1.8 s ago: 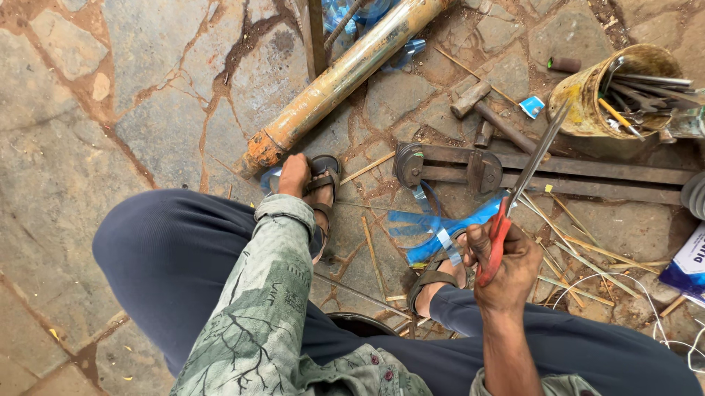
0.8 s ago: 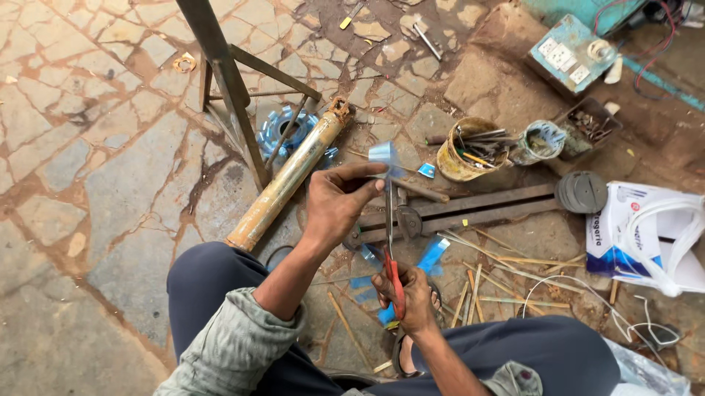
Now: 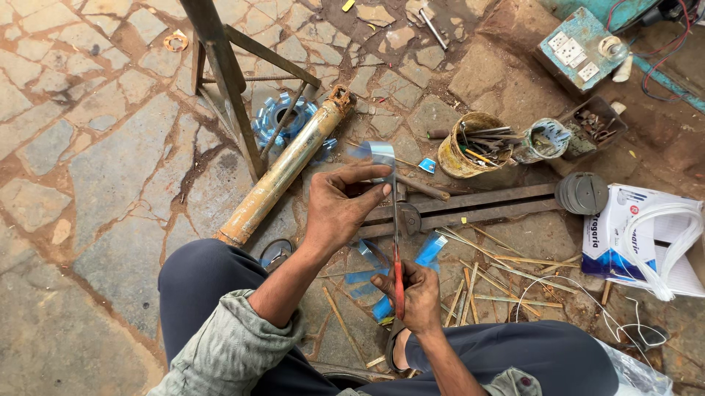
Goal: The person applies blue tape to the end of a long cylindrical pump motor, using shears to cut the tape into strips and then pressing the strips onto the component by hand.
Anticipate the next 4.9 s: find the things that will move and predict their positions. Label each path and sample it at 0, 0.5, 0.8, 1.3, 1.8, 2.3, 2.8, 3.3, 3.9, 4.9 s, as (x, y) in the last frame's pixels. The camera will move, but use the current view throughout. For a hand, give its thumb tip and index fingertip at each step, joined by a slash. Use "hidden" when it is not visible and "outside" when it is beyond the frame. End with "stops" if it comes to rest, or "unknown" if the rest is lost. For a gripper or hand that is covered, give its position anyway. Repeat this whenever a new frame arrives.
red-handled shears: (397, 255) (402, 253) (404, 250) (403, 256) (403, 251) (404, 251) (406, 262) (407, 269) (403, 252) (401, 248)
translucent blue tape strip: (379, 161) (391, 171) (396, 176) (393, 168) (394, 174) (399, 181) (396, 183) (400, 175) (392, 183) (393, 220)
left hand: (388, 190)/(388, 170) (395, 199)/(394, 174) (401, 209)/(401, 179) (396, 196)/(397, 166) (397, 206)/(398, 173) (402, 213)/(402, 176) (398, 196)/(401, 168) (400, 213)/(403, 180) (396, 200)/(398, 166) (392, 196)/(395, 164)
right hand: (374, 281)/(388, 291) (378, 275)/(392, 285) (382, 273)/(395, 283) (381, 277)/(396, 286) (381, 276)/(395, 286) (382, 274)/(394, 285) (383, 275)/(393, 284) (382, 273)/(386, 273) (381, 275)/(389, 280) (380, 277)/(393, 283)

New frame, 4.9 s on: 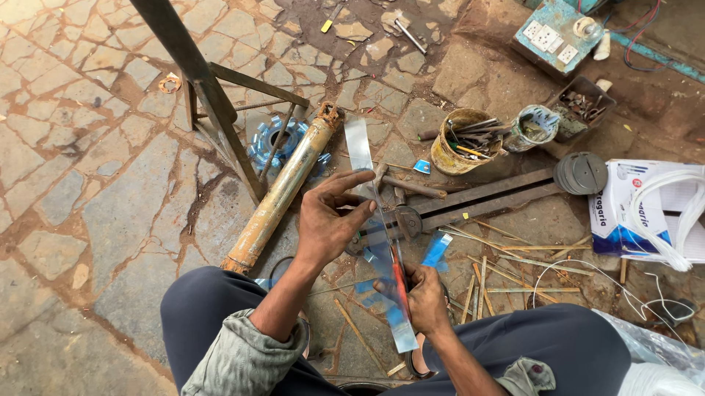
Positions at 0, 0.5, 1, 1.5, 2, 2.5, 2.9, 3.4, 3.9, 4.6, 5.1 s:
red-handled shears: (393, 255) (395, 257) (393, 261) (398, 257) (405, 261) (406, 246) (453, 248) (357, 315) (260, 332) (260, 332) hidden
translucent blue tape strip: (377, 229) (381, 241) (380, 259) (387, 263) (393, 262) (391, 261) (140, 200) (205, 214) (316, 183) (324, 170) (301, 172)
left hand: (373, 206)/(372, 175) (381, 217)/(375, 175) (372, 203)/(369, 174) (382, 219)/(377, 182) (390, 230)/(386, 189) (387, 233)/(387, 192) (150, 213)/(140, 196) (205, 225)/(204, 216) (306, 187)/(307, 180) (317, 170)/(317, 163) (303, 166)/(301, 159)
right hand: (375, 287)/(390, 291) (375, 285)/(385, 289) (378, 286)/(386, 288) (380, 281)/(385, 284) (383, 279)/(386, 279) (397, 263)/(391, 265) (460, 264)/(448, 266) (364, 320)/(372, 311) (324, 191)/(326, 169) (335, 179)/(333, 162) (313, 177)/(311, 156)

